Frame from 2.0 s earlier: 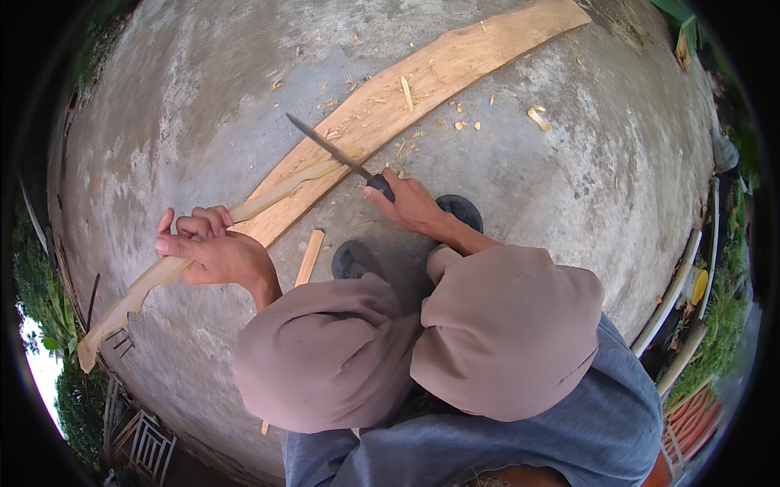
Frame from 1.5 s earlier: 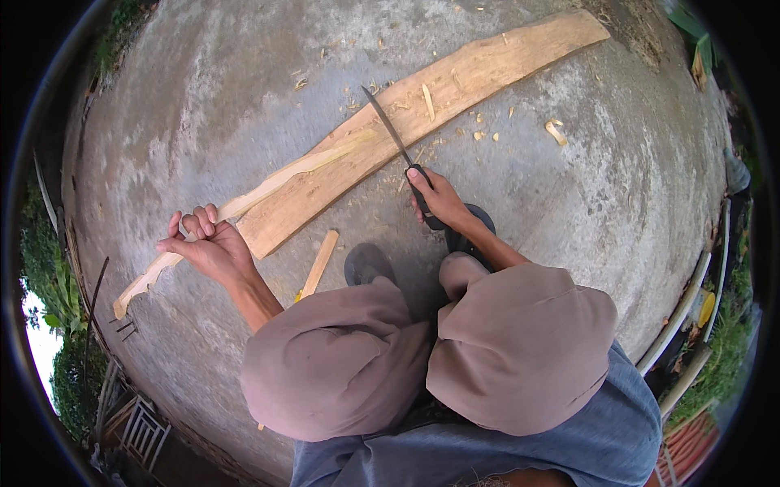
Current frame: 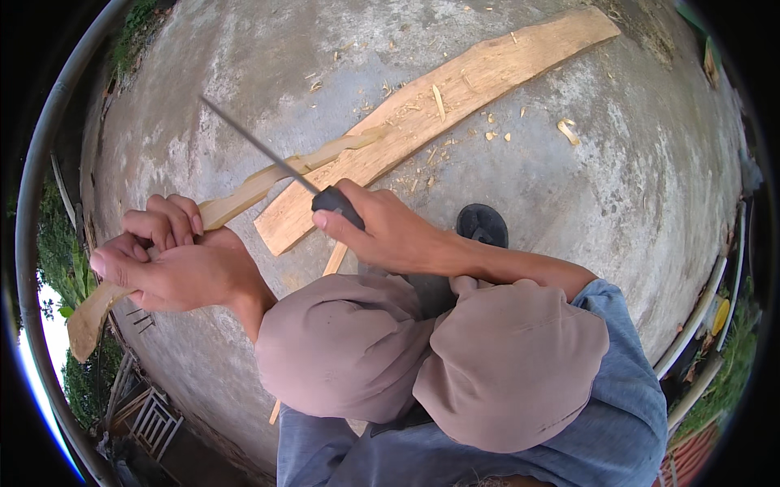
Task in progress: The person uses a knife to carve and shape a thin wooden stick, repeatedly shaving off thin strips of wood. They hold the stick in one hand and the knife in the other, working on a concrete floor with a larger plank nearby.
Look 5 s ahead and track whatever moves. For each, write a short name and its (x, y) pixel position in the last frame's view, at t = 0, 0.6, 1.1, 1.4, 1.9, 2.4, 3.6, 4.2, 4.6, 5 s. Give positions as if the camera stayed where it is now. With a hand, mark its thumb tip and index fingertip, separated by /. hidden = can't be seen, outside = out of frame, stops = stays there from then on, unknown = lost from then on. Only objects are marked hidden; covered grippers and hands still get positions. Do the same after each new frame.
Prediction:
black-handled knife: (296, 177) (295, 179) (322, 160) (326, 158) (301, 177) (336, 153) (347, 155) (343, 156) (358, 151) (363, 150)
left hand: (90, 251)/(143, 259) (88, 249)/(143, 257) (101, 239)/(145, 257) (93, 244)/(146, 257) (89, 250)/(139, 257) (96, 250)/(147, 260) (104, 243)/(145, 259) stops
right hand: (320, 226)/(338, 209) (323, 217)/(349, 212) (338, 200)/(361, 196) (338, 203)/(360, 200) (332, 211)/(357, 206) (343, 181)/(368, 187) (357, 182)/(376, 191) (354, 188)/(370, 196) (364, 177)/(383, 186) (371, 181)/(389, 190)

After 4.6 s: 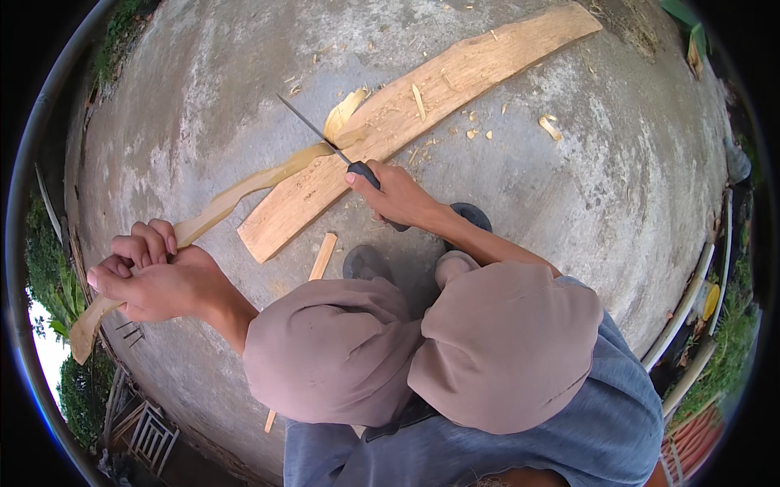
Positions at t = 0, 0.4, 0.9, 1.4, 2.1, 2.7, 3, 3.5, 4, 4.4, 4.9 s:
black-handled knife: (339, 153) (343, 152) (316, 167) (330, 163) (379, 148) (348, 159) (367, 146) (345, 160) (344, 168) (379, 153) (387, 153)
left hand: (92, 261)/(128, 279) (92, 262)/(130, 277) (92, 258)/(128, 273) (90, 258)/(127, 269) (95, 254)/(127, 268) (83, 268)/(127, 267) (87, 268)/(131, 275) (96, 260)/(131, 272) (100, 261)/(130, 272) (96, 261)/(130, 273) (103, 272)/(132, 260)
right hand: (346, 179)/(365, 188) (353, 184)/(372, 192) (345, 194)/(364, 191) (355, 185)/(370, 183) (376, 173)/(389, 179) (358, 189)/(374, 192) (366, 178)/(380, 182) (362, 191)/(376, 188) (370, 180)/(386, 186) (382, 178)/(397, 191) (399, 162)/(396, 189)

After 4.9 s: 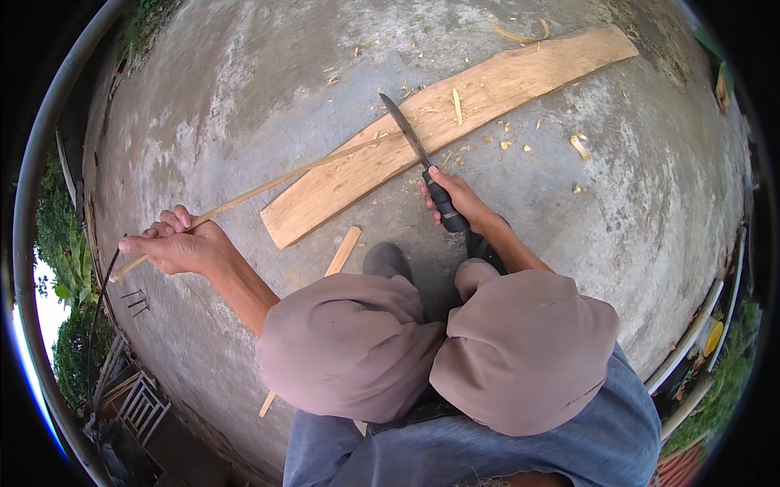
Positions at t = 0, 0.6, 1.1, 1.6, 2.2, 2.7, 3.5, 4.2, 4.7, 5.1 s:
black-handled knife: (422, 156) (422, 156) (370, 164) (409, 152) (368, 175) (416, 158) (402, 158) (403, 157) (397, 160) (389, 164)
wavy carved wooden stick: (252, 192) (252, 187) (263, 192) (265, 193) (266, 190) (268, 190) (270, 184) (267, 180) (272, 186) (260, 174)
left hand: (121, 240)/(153, 231) (117, 243)/(162, 215) (121, 245)/(168, 243) (127, 239)/(166, 244) (141, 229)/(169, 237) (141, 230)/(170, 245) (117, 244)/(166, 242) (144, 212)/(163, 223) (118, 241)/(167, 244) (113, 205)/(158, 212)
right hand: (433, 166)/(426, 192) (431, 169)/(423, 191) (389, 192)/(403, 194) (404, 179)/(412, 190) (392, 201)/(404, 192) (415, 180)/(428, 191) (410, 182)/(424, 192) (410, 185)/(423, 191) stops

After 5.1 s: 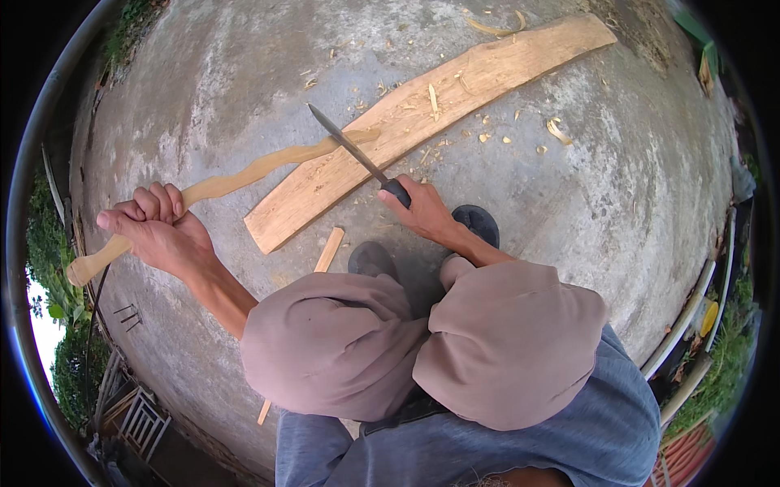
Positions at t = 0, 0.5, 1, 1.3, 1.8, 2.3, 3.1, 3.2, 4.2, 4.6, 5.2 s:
black-handled knife: (367, 163) (399, 154) (403, 154) (407, 151) (375, 154) (357, 150) (388, 148) (377, 150) (404, 33) (466, 10) (441, 116)
wavy carved wooden stick: (236, 180) (234, 137) (241, 92) (254, 69) (230, 84) (239, 90) (231, 116) (231, 117) (346, 52) (387, 67) (408, 101)
left hand: (96, 220)/(140, 224) (95, 144)/(129, 155) (128, 53)/(152, 63) (130, 22)/(158, 16) (129, 63)/(150, 59) (122, 69)/(145, 68) (111, 122)/(135, 123) (109, 123)/(133, 123) (291, 150)/(331, 155) (332, 186)/(316, 176) (389, 183)/(386, 192)
right hand: (386, 186)/(401, 193) (401, 171)/(399, 191) (413, 165)/(403, 187) (421, 159)/(405, 185) (373, 173)/(379, 187) (369, 174)/(376, 188) (383, 167)/(393, 180) (381, 170)/(392, 182) (348, 2)/(370, 9) outside (442, 149)/(452, 144)

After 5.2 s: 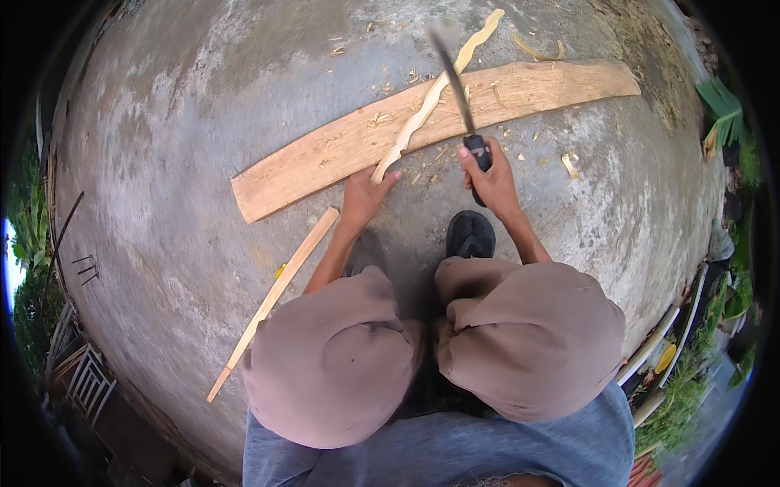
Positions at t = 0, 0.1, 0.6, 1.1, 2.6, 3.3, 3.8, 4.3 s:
black-handled knife: (467, 118) (423, 139) (403, 134) (406, 141) (405, 136) (428, 132) (457, 120) (436, 63)
wavy carved wooden stick: (434, 95) (433, 94) (433, 96) (436, 98) (436, 100) (437, 101) (441, 98) (416, 49)
left hand: (395, 173)/(387, 181) (387, 167)/(392, 185) (380, 164)/(382, 188) (383, 163)/(383, 185) (381, 167)/(379, 191) (383, 177)/(379, 186) (404, 208)/(403, 173) (339, 74)/(340, 68)
right hand: (461, 151)/(468, 148) (433, 174)/(445, 168) (414, 171)/(428, 164) (418, 175)/(432, 172) (413, 173)/(423, 172) (418, 172)/(426, 174) (423, 144)/(431, 145) (435, 111)/(446, 101)

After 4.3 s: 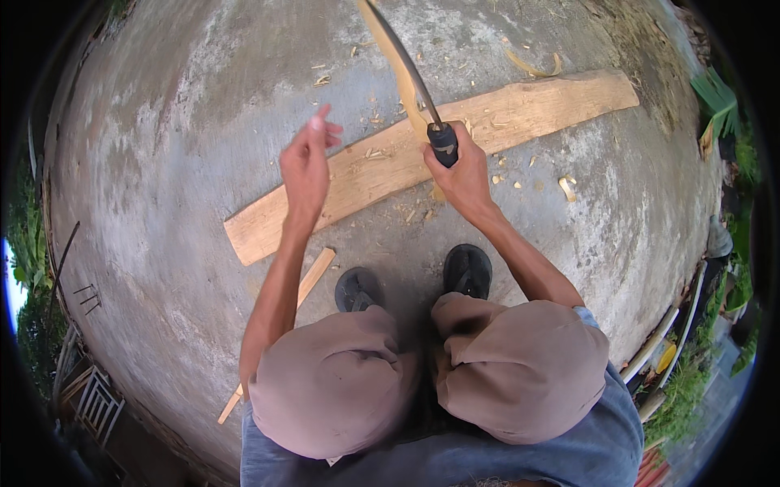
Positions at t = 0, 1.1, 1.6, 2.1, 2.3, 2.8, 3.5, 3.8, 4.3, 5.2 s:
black-handled knife: (425, 95) (430, 68) (232, 96) (306, 98) (291, 96) (263, 112) (435, 61) (496, 72) (487, 69) (464, 78)
wavy carved wooden stick: (403, 80) (177, 21) outside (202, 3) outside (173, 37) hidden hidden hidden hidden
right hand: (426, 149)/(437, 137) (423, 97)/(403, 133) (264, 160)/(295, 148) (306, 142)/(320, 167) (310, 136)/(317, 161) (289, 149)/(314, 159) (434, 100)/(437, 125) (495, 91)/(462, 123) (478, 101)/(465, 130) (458, 103)/(452, 128)

